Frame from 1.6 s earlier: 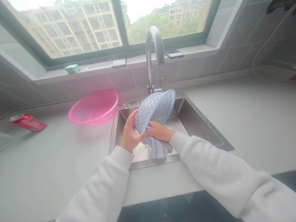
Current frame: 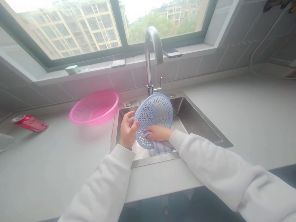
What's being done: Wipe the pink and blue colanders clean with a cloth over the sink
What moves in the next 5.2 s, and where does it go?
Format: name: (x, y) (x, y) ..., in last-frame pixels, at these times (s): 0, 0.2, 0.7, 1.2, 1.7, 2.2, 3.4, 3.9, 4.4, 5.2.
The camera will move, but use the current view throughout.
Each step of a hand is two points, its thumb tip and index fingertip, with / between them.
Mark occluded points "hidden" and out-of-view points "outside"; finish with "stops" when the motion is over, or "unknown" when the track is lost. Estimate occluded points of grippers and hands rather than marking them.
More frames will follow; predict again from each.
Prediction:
blue plastic colander: (154, 118) (157, 116) (158, 116) (157, 117) (155, 116) (158, 121) (156, 121) (152, 118) (152, 125) (153, 120)
white and purple striped cloth: (160, 145) (157, 144) (157, 143) (157, 147) (157, 145) (155, 143) (156, 145) (155, 147) (156, 133) (159, 139)
left hand: (139, 120)/(135, 113) (142, 120)/(140, 113) (149, 125)/(144, 110) (142, 120)/(140, 110) (139, 120)/(138, 111) (141, 121)/(142, 111) (138, 118)/(141, 112) (136, 117)/(136, 111) (151, 124)/(147, 112) (152, 129)/(149, 114)
right hand: (147, 137)/(143, 136) (144, 131)/(141, 130) (143, 125)/(141, 124) (142, 133)/(139, 130) (142, 134)/(138, 131) (142, 128)/(139, 125) (141, 134)/(138, 132) (139, 135)/(138, 132) (148, 113)/(146, 114) (143, 119)/(141, 119)

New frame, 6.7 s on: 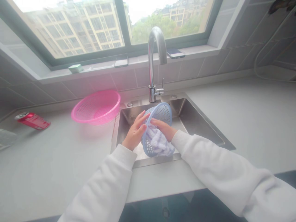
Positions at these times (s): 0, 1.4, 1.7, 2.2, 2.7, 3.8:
blue plastic colander: (157, 125) (156, 120) (158, 121) (155, 114) (155, 116) (157, 120)
white and purple striped cloth: (159, 141) (159, 135) (162, 134) (165, 131) hidden (161, 138)
left hand: (146, 124)/(150, 115) (153, 130)/(145, 110) (153, 133)/(149, 114) (154, 134)/(149, 114) (153, 132)/(150, 116) (152, 131)/(147, 113)
right hand: (146, 121)/(141, 120) (155, 108)/(144, 117) unknown

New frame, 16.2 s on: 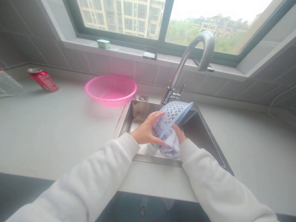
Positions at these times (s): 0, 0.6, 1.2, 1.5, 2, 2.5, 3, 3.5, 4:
blue plastic colander: (172, 117) (174, 117) (173, 119) (172, 121) (171, 124) (170, 121) (171, 119) (171, 122) (168, 124)
white and purple striped cloth: hidden (176, 141) (171, 141) (169, 141) (166, 141) (166, 143) (167, 145) (165, 145) (164, 140)
left hand: (165, 147)/(166, 112) (166, 145)/(168, 116) (166, 142)/(164, 110) (164, 147)/(165, 113) (162, 124)/(159, 110) (164, 132)/(159, 110) (164, 135)/(160, 109) (164, 133)/(160, 109) (161, 127)/(160, 110)

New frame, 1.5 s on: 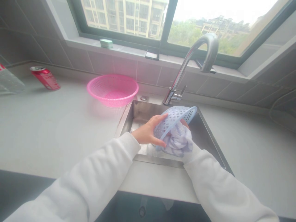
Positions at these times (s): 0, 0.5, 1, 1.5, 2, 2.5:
white and purple striped cloth: (171, 142) (167, 142) (168, 143) (168, 146) (166, 146) (166, 141)
left hand: (166, 148)/(167, 114) (164, 125)/(161, 111) (166, 132)/(161, 110) (165, 136)/(162, 110) (166, 133)/(162, 110) (163, 128)/(162, 111)

